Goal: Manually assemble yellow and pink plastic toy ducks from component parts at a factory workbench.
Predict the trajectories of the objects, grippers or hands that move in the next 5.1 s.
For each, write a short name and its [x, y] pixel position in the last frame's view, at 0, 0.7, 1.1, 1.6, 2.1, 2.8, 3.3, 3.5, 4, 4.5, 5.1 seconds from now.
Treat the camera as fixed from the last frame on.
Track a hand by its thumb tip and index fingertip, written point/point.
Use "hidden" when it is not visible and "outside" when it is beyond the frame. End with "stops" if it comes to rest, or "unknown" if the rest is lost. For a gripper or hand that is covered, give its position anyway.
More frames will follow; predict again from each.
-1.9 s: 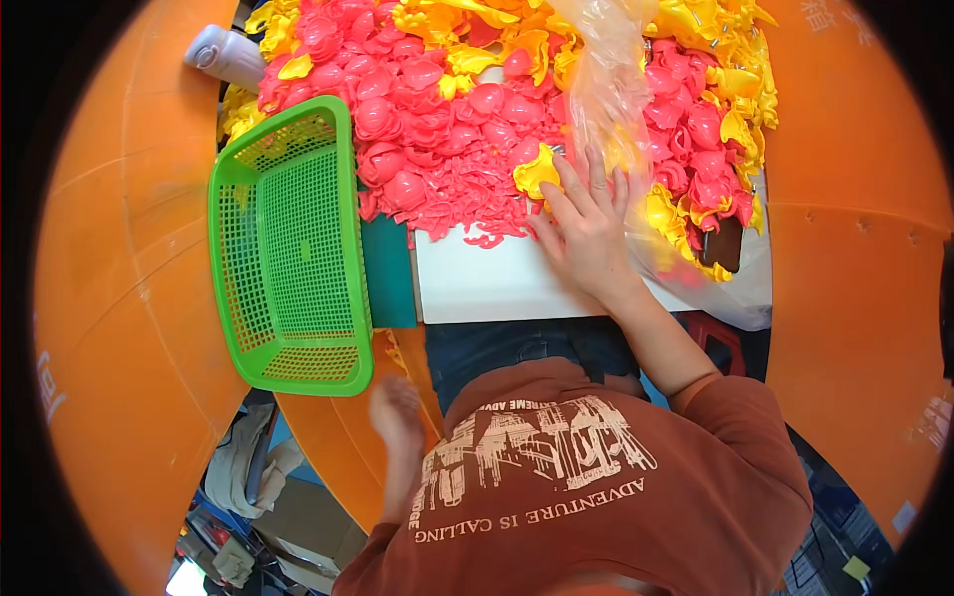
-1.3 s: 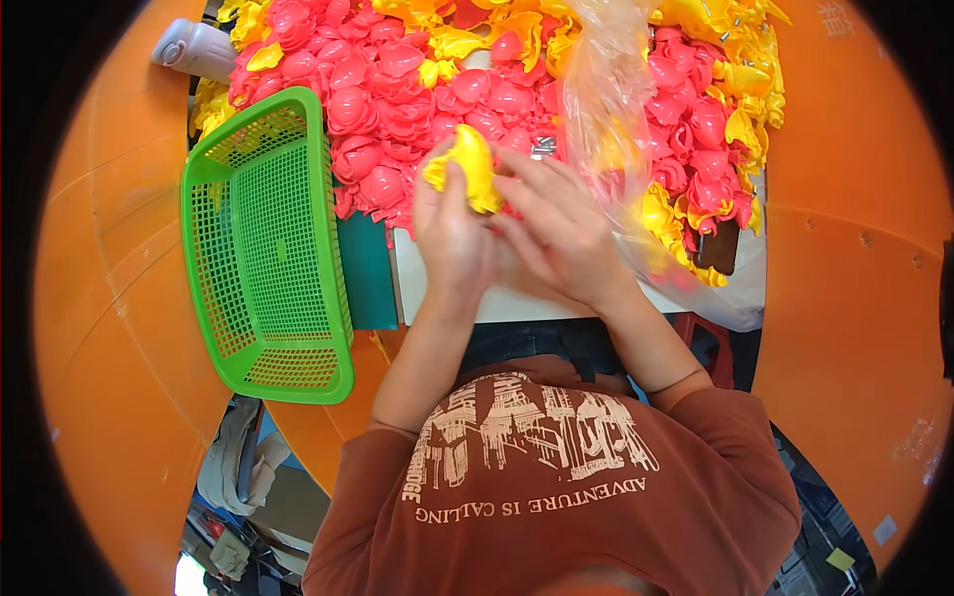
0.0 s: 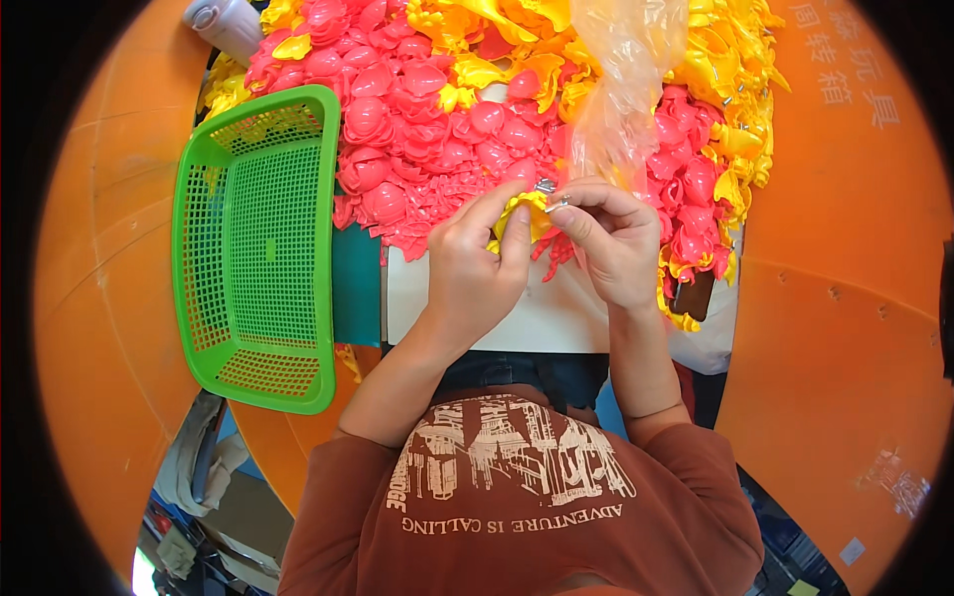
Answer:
yellow plastic duck shell half: [526, 216] [525, 228] [524, 236] [488, 242] [482, 241] [487, 256] [488, 253] [484, 253] [474, 251] [465, 248] [450, 225]
small metal pin: [556, 206] [549, 195] [530, 194] [465, 208] [452, 216] [467, 220] [466, 222] [466, 220] [459, 222] [453, 220] [415, 200]
small thin pink plastic piece: hidden hidden hidden hidden hidden [501, 234] [492, 232] [489, 233] [484, 230] [474, 232] hidden
left hand: [521, 213]/[519, 190] [515, 218]/[519, 201] [514, 224]/[521, 211] [473, 228]/[479, 219] [477, 236]/[474, 223] [490, 241]/[485, 231] [489, 245]/[485, 232] [488, 242]/[481, 227] [481, 239]/[475, 224] [471, 237]/[462, 222] [445, 220]/[452, 202]
right hand: [558, 218]/[555, 197] [543, 208]/[544, 195] [526, 206]/[531, 197] [507, 212]/[511, 197] [549, 264]/[544, 253] [529, 251]/[510, 233] [524, 245]/[511, 229] [513, 250]/[509, 228] [503, 255]/[503, 231] [495, 247]/[497, 228] [480, 128]/[489, 104]

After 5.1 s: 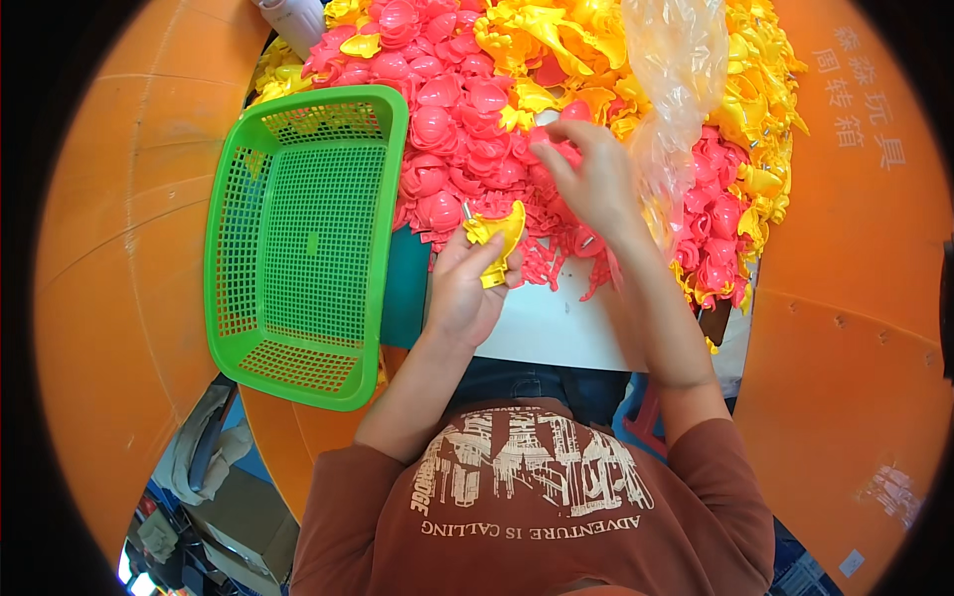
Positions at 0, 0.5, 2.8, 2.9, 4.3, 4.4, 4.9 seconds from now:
yellow plastic duck shell half: [499, 238] [512, 235] [543, 239] [543, 241] [503, 240] [504, 238] [534, 241]
small metal pin: [468, 212] [478, 210] [515, 222] [517, 224] [471, 215] [470, 210] [496, 215]
pink domed plastic piece: hidden [546, 177] [518, 256] [516, 258] [473, 247] [475, 244] [508, 253]
yellow plastic duck shell half: hidden hidden [533, 98] [533, 98] [544, 107] [543, 163] [572, 221]
left hand: [496, 233]/[502, 217] [507, 228]/[511, 210] [486, 231]/[539, 212] [484, 232]/[538, 214] [447, 216]/[503, 213] [449, 211]/[507, 209] [475, 219]/[527, 200]
right hand: [535, 150]/[543, 129] [551, 144]/[553, 127] [537, 277]/[544, 262] [534, 279]/[539, 263] [563, 116]/[560, 103] [575, 150]/[560, 144] [573, 251]/[605, 212]

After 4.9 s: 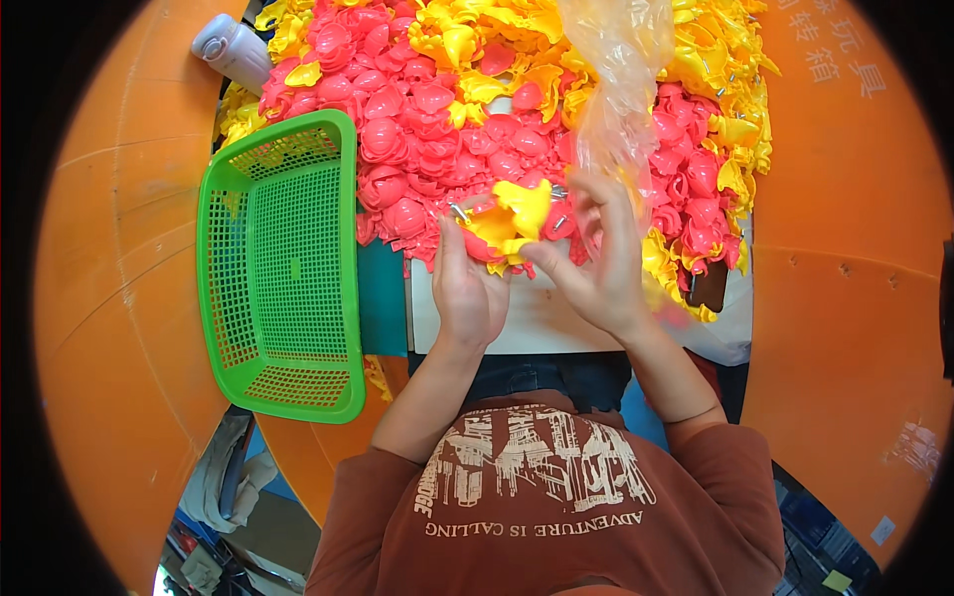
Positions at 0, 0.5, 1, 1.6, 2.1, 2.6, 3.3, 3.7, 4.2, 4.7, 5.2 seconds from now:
yellow plastic duck shell half: [492, 232] [512, 255] [522, 276] [526, 267] [514, 242] [536, 255] [302, 216] [286, 270] stops
small metal pin: [459, 212] [491, 217] [498, 227] [508, 240] [474, 232] [510, 243] hidden hidden hidden hidden hidden
pink domed plastic piece: [477, 247] [494, 257] [513, 273] [503, 274] hidden hidden [316, 233] hidden hidden hidden hidden
yellow plastic duck shell half: [525, 206] [545, 262] [538, 272] [539, 265] [523, 235] [544, 248] [309, 208] [288, 268] stops
yellow plastic duck shell half: hidden hidden hidden hidden hidden hidden [736, 175] [591, 208] [488, 230] [491, 229] [511, 242]
left hand: [438, 219]/[489, 191] [456, 215]/[520, 205] [467, 223]/[532, 223] [542, 276]/[533, 220] [512, 254]/[505, 209] [544, 275]/[532, 223] [264, 256]/[305, 192] [540, 231]/[509, 163] [497, 224]/[491, 205] [495, 225]/[494, 210] [523, 242]/[527, 225]
right hand: [540, 235]/[568, 190] [545, 301]/[541, 201] [545, 305]/[529, 224] [540, 320]/[540, 214] [517, 285]/[511, 240] [545, 213]/[548, 225] [725, 196]/[735, 185] [631, 198]/[625, 188] [559, 233]/[559, 226] [558, 230]/[552, 217] [548, 241]/[545, 225]

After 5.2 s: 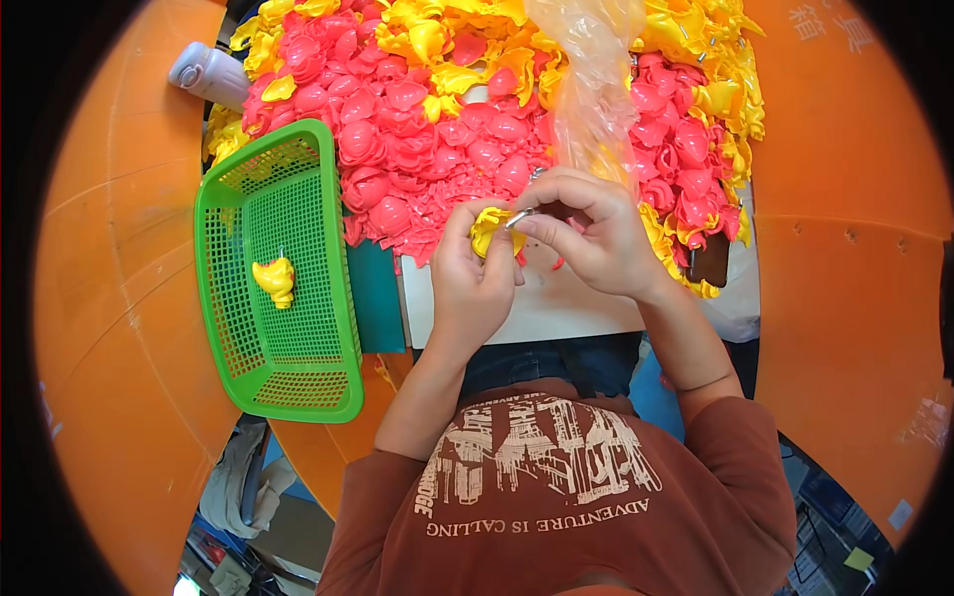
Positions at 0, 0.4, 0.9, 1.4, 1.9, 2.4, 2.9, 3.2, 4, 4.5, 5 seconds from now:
yellow plastic duck shell half: [493, 231] [495, 235] [499, 246] [476, 234] [517, 259] [525, 269] [527, 273] [521, 267] [486, 218] [495, 214] [495, 210]
small metal pin: [516, 219] [514, 224] [497, 208] [498, 219] [500, 230] [504, 242] [511, 231] [494, 233] [459, 206] stops
pink domed plastic piece: hidden hidden hidden hidden hidden hidden hidden hidden [520, 229] [501, 233] [487, 234]
left hand: [506, 230]/[508, 212] [503, 234]/[504, 215] [513, 237]/[514, 221] [465, 220]/[479, 208] [517, 248]/[522, 237] [528, 267]/[533, 249] [530, 268]/[536, 249] [525, 262]/[528, 247] [494, 215]/[489, 198] [434, 213]/[486, 185] [443, 217]/[487, 182]
right hand: [526, 227]/[522, 210] [525, 229]/[530, 218] [506, 210]/[505, 198] [540, 218]/[543, 205] [516, 234]/[503, 220] [512, 248]/[501, 237] [515, 247]/[504, 236] [504, 237]/[494, 226] [524, 238]/[516, 232] [525, 249]/[515, 235] [507, 249]/[504, 238]

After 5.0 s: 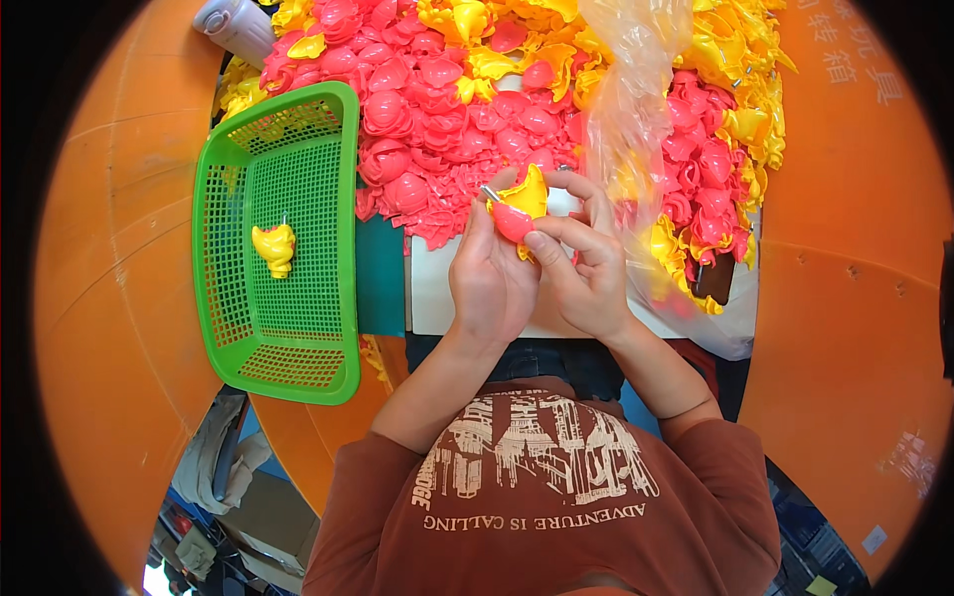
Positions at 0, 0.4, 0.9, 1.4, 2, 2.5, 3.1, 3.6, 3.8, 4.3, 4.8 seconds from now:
yellow plastic duck shell half: [522, 201] [520, 206] [513, 214] [501, 219] [524, 248] [491, 216] [481, 199] [534, 235] [538, 234] [547, 244] [548, 253]
small metal pin: [490, 194] [487, 202] [476, 202] [468, 195] [504, 207] [457, 190] [448, 180] [509, 169] [517, 172] [532, 179] [532, 188]
pink domed plastic piece: [511, 223] [505, 233] [494, 238] [476, 231] [510, 249] [464, 227] [457, 214] [516, 220] [525, 225] [543, 235] [539, 240]
yellow plastic duck shell half: hidden hidden hidden hidden hidden hidden [542, 102] [540, 193] [553, 214] [559, 226] [564, 236]
left hand: [468, 201]/[517, 172] [469, 210]/[515, 180] [458, 214]/[502, 190] [447, 205]/[497, 197] [482, 219]/[518, 204] [437, 201]/[487, 189] [431, 192]/[469, 176] [491, 188]/[537, 176] [498, 190]/[534, 171] [510, 201]/[538, 170] [505, 217]/[532, 182]
right hand: [530, 242]/[528, 230] [527, 252]/[530, 237] [538, 232]/[541, 215] [554, 197]/[561, 193] [541, 224]/[540, 206] [527, 117]/[520, 92] [582, 91]/[577, 85] [560, 213]/[562, 147] [551, 273]/[553, 183] [558, 281]/[566, 203] [560, 293]/[566, 209]

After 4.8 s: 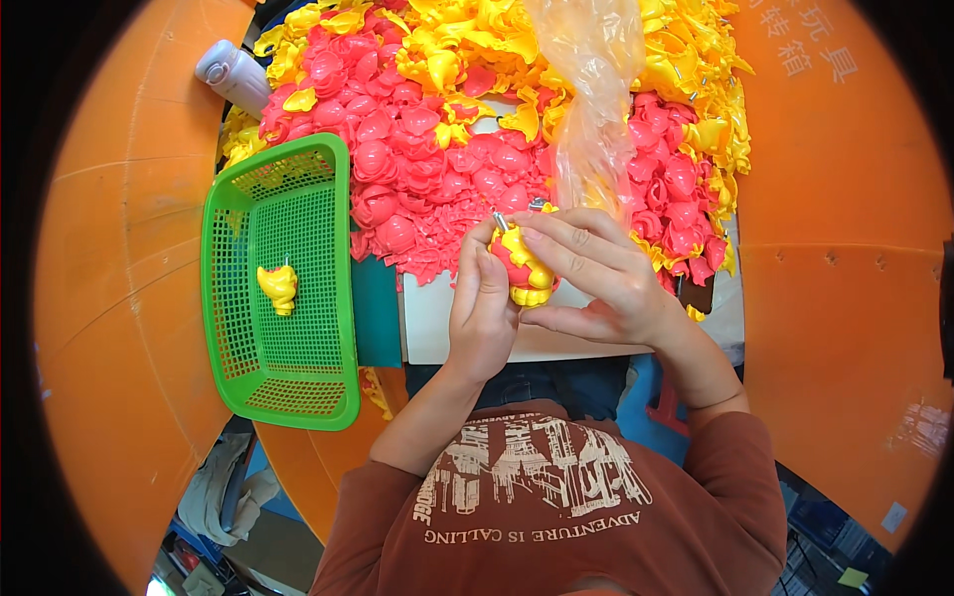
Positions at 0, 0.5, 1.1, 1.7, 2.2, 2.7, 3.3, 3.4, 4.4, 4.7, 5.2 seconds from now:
yellow plastic duck shell half: [520, 279] [515, 279] [520, 282] [509, 286] [500, 275] [531, 281] [516, 251] [516, 251] [481, 226] [324, 225] [312, 266]
small metal pin: [501, 221] [495, 221] [505, 223] [486, 233] [489, 247] [509, 255] [483, 232] [485, 234] [445, 226] hidden hidden
pink domed plastic piece: [511, 267] [507, 267] [515, 269] [507, 283] [490, 282] [506, 286] hidden hidden hidden [336, 243] hidden
yellow plastic duck shell half: [532, 261] [529, 261] [535, 264] [509, 262] [509, 270] [540, 275] [520, 244] [521, 243] [485, 220] [326, 218] [316, 261]
left hand: [477, 249]/[503, 216] [475, 250]/[509, 223] [478, 247]/[508, 221] [476, 260]/[496, 228] [516, 282]/[511, 237] [533, 294]/[525, 240] [509, 254]/[496, 221] [511, 255]/[497, 222] [457, 237]/[478, 218] [301, 260]/[332, 206] [436, 231]/[433, 216]
right hand: [534, 314]/[527, 236] [530, 316]/[521, 232] [532, 319]/[527, 239] [527, 322]/[509, 253] [537, 318]/[516, 255] [561, 255]/[538, 234] [546, 222]/[535, 208] [543, 223]/[528, 214] [500, 208]/[492, 199] [541, 170]/[544, 142] [467, 48]/outside

